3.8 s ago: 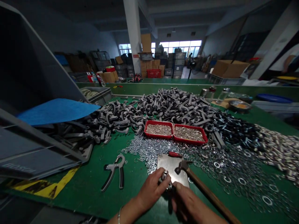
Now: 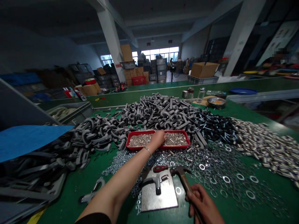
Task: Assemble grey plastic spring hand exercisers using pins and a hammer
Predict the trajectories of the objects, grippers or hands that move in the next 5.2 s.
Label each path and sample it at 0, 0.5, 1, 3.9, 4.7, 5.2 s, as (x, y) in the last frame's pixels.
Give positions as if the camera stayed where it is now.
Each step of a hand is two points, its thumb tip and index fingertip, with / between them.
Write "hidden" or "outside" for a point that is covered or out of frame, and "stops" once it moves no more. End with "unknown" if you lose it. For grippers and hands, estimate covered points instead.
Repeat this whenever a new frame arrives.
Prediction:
claw hammer with wooden handle: (186, 187) (189, 186) (193, 186) stops
grey T-shaped exerciser handle: (153, 182) (155, 181) (157, 184) (175, 221) outside (162, 210)
grey hooked exerciser handle: hidden hidden hidden (148, 214) (153, 214) outside
steel coil spring: (164, 178) (164, 177) (165, 177) (175, 200) (167, 200) (170, 219)
left hand: (166, 136)/(164, 135) (156, 163)/(156, 165) (158, 172)/(157, 175) (157, 216)/(161, 208) (157, 213)/(160, 212) outside/(156, 222)

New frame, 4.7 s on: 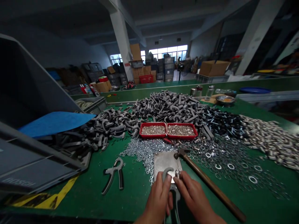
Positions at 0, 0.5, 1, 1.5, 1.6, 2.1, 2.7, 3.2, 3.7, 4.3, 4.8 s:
claw hammer with wooden handle: (205, 178) (205, 178) (205, 178) (205, 178) (205, 178) (205, 178) (205, 178) (205, 178) (205, 178) (195, 159) (182, 164)
grey T-shaped exerciser handle: (176, 195) (171, 184) (168, 176) (168, 176) (168, 176) (168, 176) (167, 179) (171, 174) (170, 174) (173, 171) (171, 171)
grey hooked exerciser handle: (165, 182) (171, 191) (159, 167) (159, 167) (159, 167) (158, 168) (162, 165) (165, 163) (165, 161) stops
steel coil spring: (178, 174) (180, 188) (170, 161) (170, 161) (170, 161) (170, 161) (171, 163) (171, 165) (172, 163) (172, 161) (169, 160)
left hand: (171, 177)/(172, 180) (176, 206)/(168, 188) (169, 144)/(166, 144) (178, 130)/(176, 127) (177, 128)/(175, 126) (165, 151)/(165, 153) (166, 161)/(167, 165) (170, 174)/(169, 166) (168, 175)/(169, 166) (169, 171)/(170, 164) (166, 171)/(160, 152)
right hand: (176, 179)/(174, 181) (172, 187)/(168, 188) (185, 132)/(184, 134) (178, 129)/(177, 130) (178, 129)/(177, 130) (178, 147)/(175, 149) (173, 154)/(171, 157) (173, 154)/(175, 158) (175, 159)/(174, 163) (188, 160)/(188, 160) (180, 166)/(181, 170)

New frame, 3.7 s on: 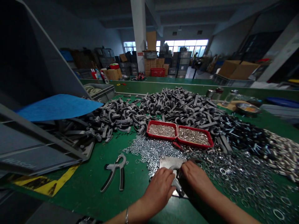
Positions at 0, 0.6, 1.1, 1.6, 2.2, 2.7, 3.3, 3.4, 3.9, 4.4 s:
claw hammer with wooden handle: (195, 163) (207, 173) (195, 180) (202, 179) (214, 177) stops
red-handled screwdriver: (180, 147) (180, 147) (180, 147) (179, 147) (187, 160) (187, 162) (184, 153) (194, 151) (188, 162) (180, 158)
grey hooked exerciser handle: (172, 169) (174, 166) (173, 168) (186, 183) (184, 185) (185, 185) (185, 185) (185, 184) (185, 187) (185, 190)
steel coil spring: (180, 174) (180, 171) (177, 169) (173, 167) (173, 166) (174, 166) (173, 166) (175, 165) (175, 166) hidden
left hand: (175, 188)/(177, 177) (176, 182)/(178, 174) (173, 182)/(169, 159) (168, 173)/(169, 165) (174, 180)/(173, 172) (174, 181)/(172, 172) stops
right hand: (184, 170)/(182, 174) (202, 177)/(200, 175) (192, 183)/(192, 187) (186, 150)/(185, 150) (186, 158)/(186, 160) (183, 161)/(184, 164) (185, 149)/(182, 155) (190, 149)/(186, 154) (185, 161)/(185, 163) (177, 160)/(179, 162)

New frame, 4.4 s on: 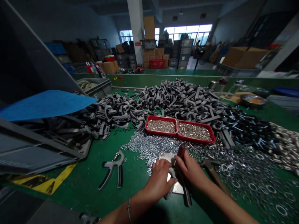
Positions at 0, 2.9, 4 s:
red-handled screwdriver: (179, 156) hidden (186, 153)
grey T-shaped exerciser handle: (172, 181) (174, 175) (172, 188)
grey hooked exerciser handle: (185, 189) (186, 179) (186, 190)
left hand: (174, 180)/(174, 170) (153, 134)/(151, 136) (172, 180)/(178, 172)
right hand: (177, 158)/(178, 159) (187, 140)/(188, 143) (180, 175)/(176, 174)

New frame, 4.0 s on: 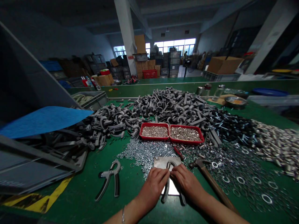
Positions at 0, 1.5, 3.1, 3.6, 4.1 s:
claw hammer with wooden handle: (211, 182) (215, 181) hidden (200, 181) (193, 168)
grey T-shaped exerciser handle: (166, 189) (168, 191) (167, 181) stops
grey hooked exerciser handle: (179, 188) (180, 184) (179, 181) stops
left hand: (166, 181)/(172, 172) (173, 174)/(170, 175) (168, 159)/(169, 161) (169, 159)/(169, 162) (166, 167)/(167, 163)
right hand: (173, 175)/(170, 175) (218, 192)/(212, 177) unknown

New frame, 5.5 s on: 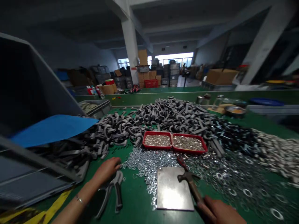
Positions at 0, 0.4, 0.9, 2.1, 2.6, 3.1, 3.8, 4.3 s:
steel coil spring: hidden hidden hidden (182, 181) (177, 188) (179, 183) (187, 187) (185, 201)
grey T-shaped exerciser handle: hidden hidden hidden hidden hidden (124, 143) (168, 188) (180, 219)
left hand: (120, 166)/(121, 165) (131, 158)/(129, 160) (170, 176)/(170, 177) (181, 183)/(179, 182) (173, 198)/(176, 197) (122, 143)/(126, 139) (171, 192)/(171, 185) outside/(187, 206)

